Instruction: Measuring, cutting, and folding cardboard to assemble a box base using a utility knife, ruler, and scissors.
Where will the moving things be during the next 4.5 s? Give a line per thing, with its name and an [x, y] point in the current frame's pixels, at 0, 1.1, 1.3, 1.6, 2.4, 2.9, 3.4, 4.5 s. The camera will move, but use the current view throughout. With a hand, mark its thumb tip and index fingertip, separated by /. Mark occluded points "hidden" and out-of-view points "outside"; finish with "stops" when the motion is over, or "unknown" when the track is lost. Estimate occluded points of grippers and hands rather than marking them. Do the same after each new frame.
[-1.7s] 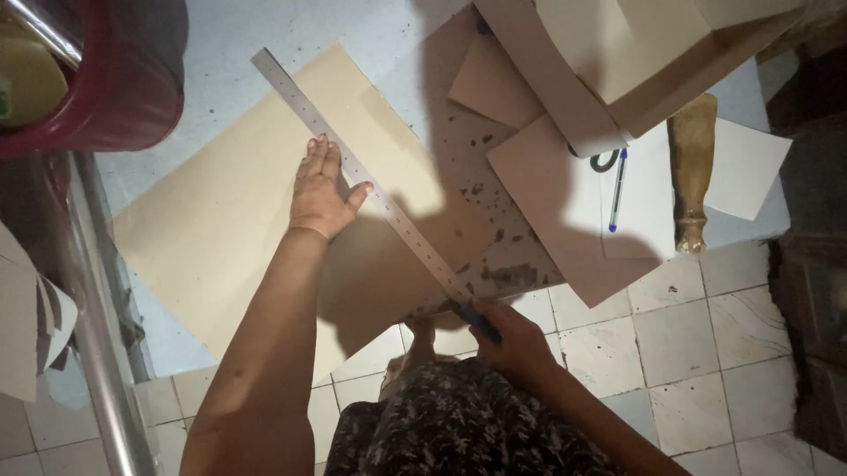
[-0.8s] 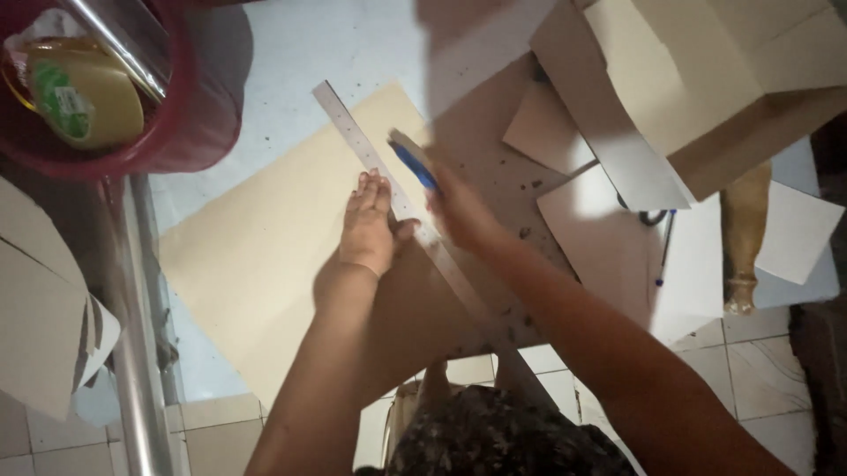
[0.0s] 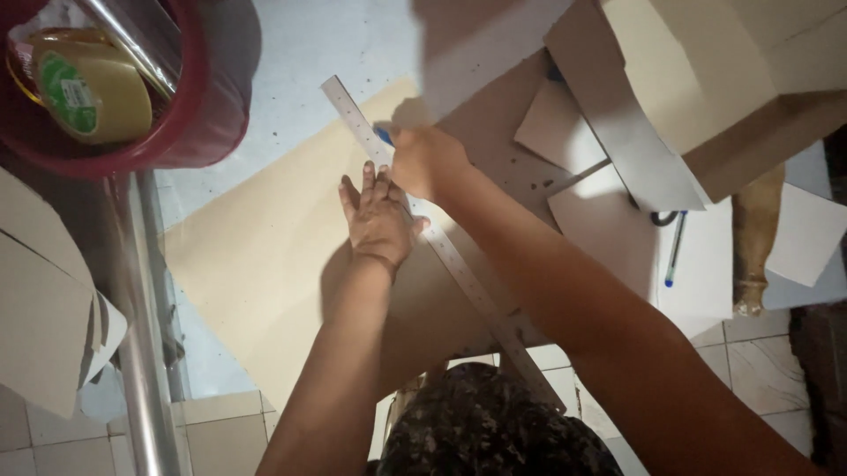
large tan and white cardboard sheet: [351, 264] [351, 264] [354, 260] [364, 273] [330, 295] [338, 257] stops
long metal ruler: [427, 227] [430, 227] [453, 210] [536, 156] [544, 151] [494, 195] [430, 224] [431, 226]
blue utility knife: [385, 135] [507, 373] [544, 366] [575, 337] [591, 318] [566, 341] [510, 339] [523, 338]
left hand: [423, 219]/[395, 182] [343, 161]/[335, 170] [313, 218]/[245, 168] [318, 244]/[242, 187] [199, 343]/[184, 353] [269, 372]/[252, 385] [444, 255]/[412, 219] [462, 244]/[414, 210]
right hand: [391, 162]/[392, 147] [525, 391]/[517, 380] [565, 392]/[560, 378] [593, 369]/[591, 361] [608, 343]/[604, 340] [586, 352]/[581, 343] [534, 357]/[529, 349] [548, 355]/[541, 345]

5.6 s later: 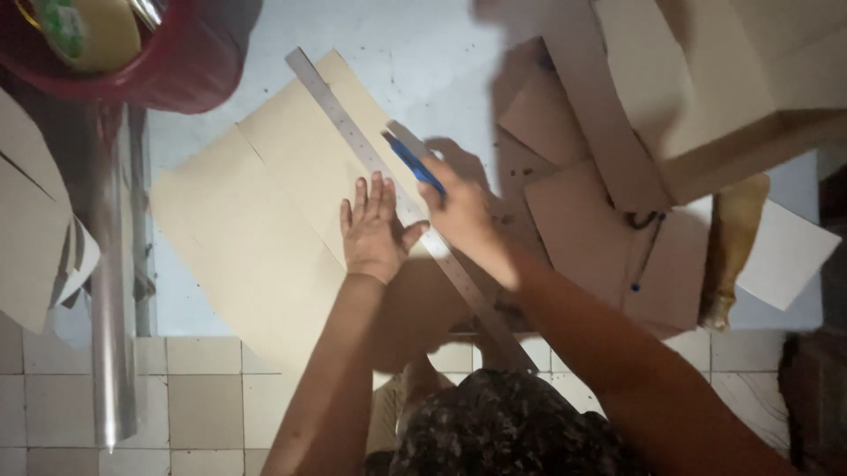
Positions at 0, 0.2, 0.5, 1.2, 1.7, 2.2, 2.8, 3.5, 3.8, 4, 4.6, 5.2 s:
large tan and white cardboard sheet: [318, 225] [318, 225] [318, 225] [318, 225] [318, 225] [322, 234] [329, 235] [336, 261] [346, 240] [369, 237] [324, 248] [319, 243]
long metal ruler: [401, 201] [396, 199] [397, 198] [400, 198] [408, 216] [397, 203] [523, 151] [515, 153] [511, 145] [520, 154] [515, 160] [413, 193]
blue utility knife: [414, 163] [368, 118] [341, 94] [389, 153] [524, 309] [483, 335] [580, 305] [584, 293] [581, 282] [586, 285] [586, 281] [509, 308]
left hand: [428, 226]/[389, 182] [427, 227]/[389, 185] [426, 228]/[389, 185] [418, 227]/[388, 184] [416, 229]/[389, 185] [338, 285]/[334, 242] [358, 271]/[336, 237] [269, 348]/[261, 359] [318, 382]/[308, 343] [351, 347]/[380, 346] [373, 345]/[401, 346] [434, 249]/[427, 236]
right hand: [417, 183]/[420, 163] [374, 139]/[371, 118] [352, 112]/[349, 91] [396, 181]/[387, 159] [552, 331]/[538, 323] [501, 354]/[496, 339] [600, 334]/[584, 336] [601, 315]/[591, 318] [601, 303]/[592, 302] [606, 305]/[595, 304] [606, 298]/[593, 296] [529, 329]/[528, 325]

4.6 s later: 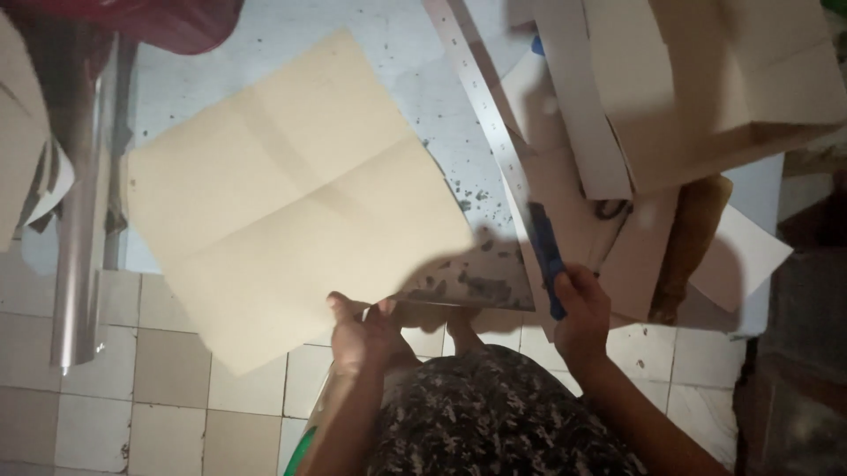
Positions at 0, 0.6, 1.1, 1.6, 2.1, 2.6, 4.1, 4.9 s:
long metal ruler: [492, 132] [391, 156] [373, 156] [369, 167] [372, 163] [382, 177] [377, 174] [381, 167]
blue utility knife: [547, 258] [472, 279] [454, 292] [450, 299] [453, 306] [467, 224] [417, 205] [461, 305]
left hand: [331, 294]/[362, 304] [401, 207]/[397, 194] [397, 192]/[374, 156] [386, 177]/[361, 142] [384, 174]/[363, 139] [391, 181]/[364, 142] [389, 191]/[362, 142] [255, 237]/[208, 221]
right hand: [562, 275]/[551, 273] [488, 300]/[488, 298] [471, 314]/[474, 327] [467, 318]/[466, 319] [467, 321]/[469, 327] [477, 238]/[477, 238] [429, 226]/[436, 218] [482, 314]/[480, 310]

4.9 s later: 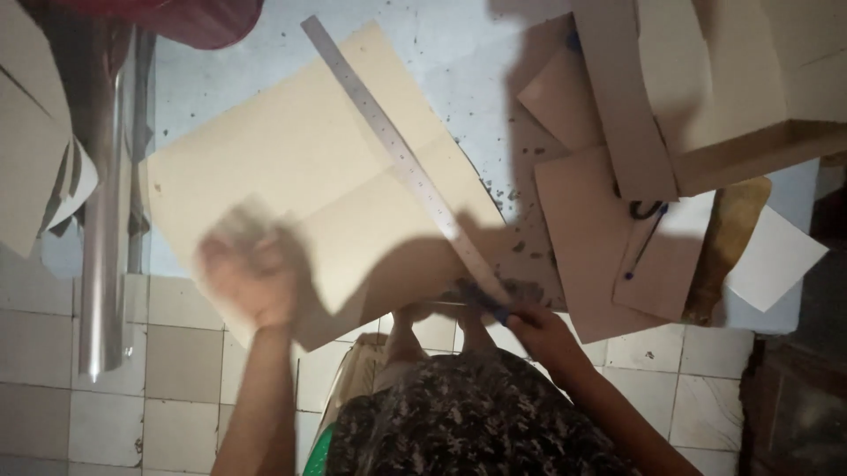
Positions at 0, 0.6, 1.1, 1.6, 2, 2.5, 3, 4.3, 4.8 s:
large tan and white cardboard sheet: [324, 196] [326, 235] [323, 187] [322, 170] stops
long metal ruler: [408, 165] [547, 130] [525, 167] [420, 167] [419, 155] [423, 154] [422, 149] [395, 127] [419, 166]
blue utility knife: [490, 305] [583, 269] [542, 296] [456, 299] [458, 299] [463, 298] [463, 301] [366, 22] [495, 283]
left hand: [281, 239]/[234, 224] [234, 346]/[218, 338] [398, 307]/[407, 307] [407, 197]/[392, 166] [422, 190]/[399, 149] [422, 191]/[402, 146] stops
right hand: [513, 316]/[509, 310] [600, 292]/[585, 289] [564, 314]/[559, 312] [476, 319]/[473, 310] [478, 315]/[475, 308] [482, 314]/[478, 307] [487, 316]/[484, 304] [389, 45]/[370, 22] [515, 312]/[487, 268]

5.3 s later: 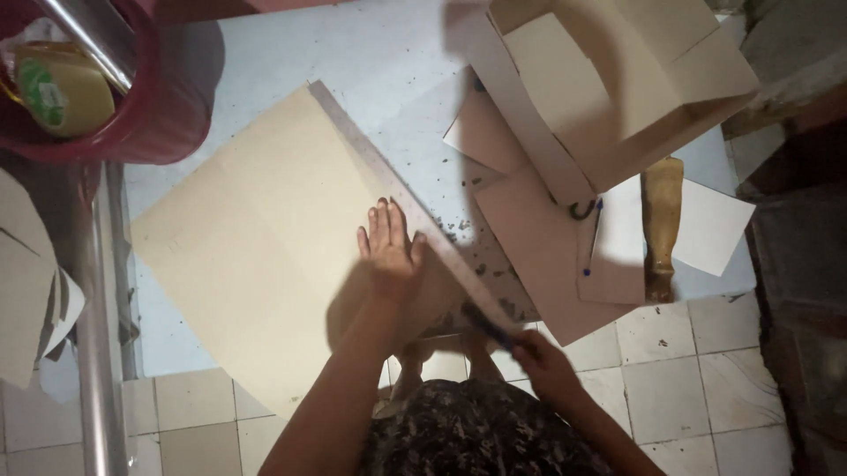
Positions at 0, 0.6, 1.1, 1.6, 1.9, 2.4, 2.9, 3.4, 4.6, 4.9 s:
large tan and white cardboard sheet: [298, 245] [294, 252] [316, 222] [300, 245] [344, 245] [349, 227] [351, 222] [353, 224] [343, 219] [338, 215]
long metal ruler: [410, 212] [501, 188] stops
blue utility knife: [490, 327] [552, 259] stops
left hand: [421, 236]/[395, 206] [399, 350]/[388, 311] [342, 389]/[317, 336] [102, 434]/[111, 426] [282, 358]/[285, 350] [304, 333]/[292, 330] [299, 313]/[300, 299] [270, 316]/[259, 279] [346, 390]/[338, 340] [350, 375]/[339, 351]
right hand: [518, 349]/[511, 346] [486, 274]/[481, 272] [418, 243]/[428, 238] [423, 454]/[411, 413] [402, 351]/[417, 351] [414, 335]/[408, 319] [353, 329]/[338, 296] [458, 317]/[439, 282] [401, 332]/[382, 323] [394, 338]/[384, 330]

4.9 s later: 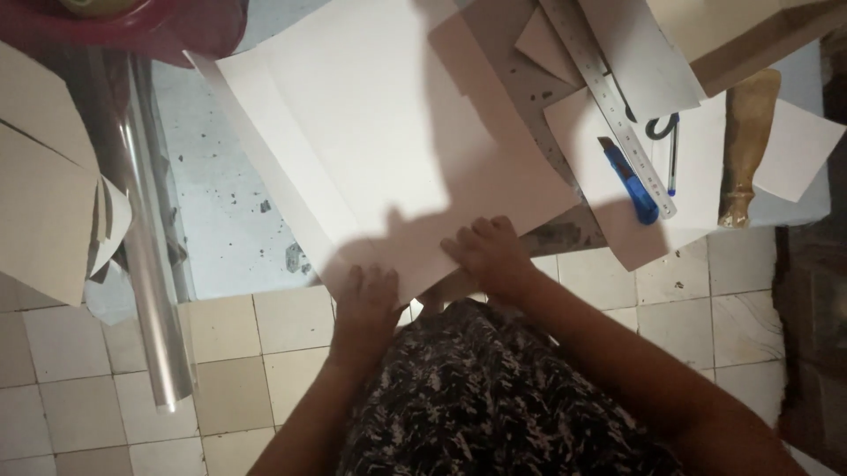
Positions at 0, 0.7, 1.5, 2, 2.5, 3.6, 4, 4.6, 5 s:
large tan and white cardboard sheet: [390, 132] [376, 125] [371, 124] [365, 108] [385, 129] [370, 65] [310, 49] [315, 47] [396, 256]
left hand: [409, 298]/[399, 274] [401, 249]/[392, 249] [420, 227]/[400, 192] [427, 222]/[409, 186] [429, 217]/[418, 213] unknown
right hand: [460, 259]/[452, 250] [431, 227]/[449, 221] [420, 224]/[424, 202] [459, 179]/[442, 145] [529, 86]/[517, 75] outside outside [604, 42]/outside outside

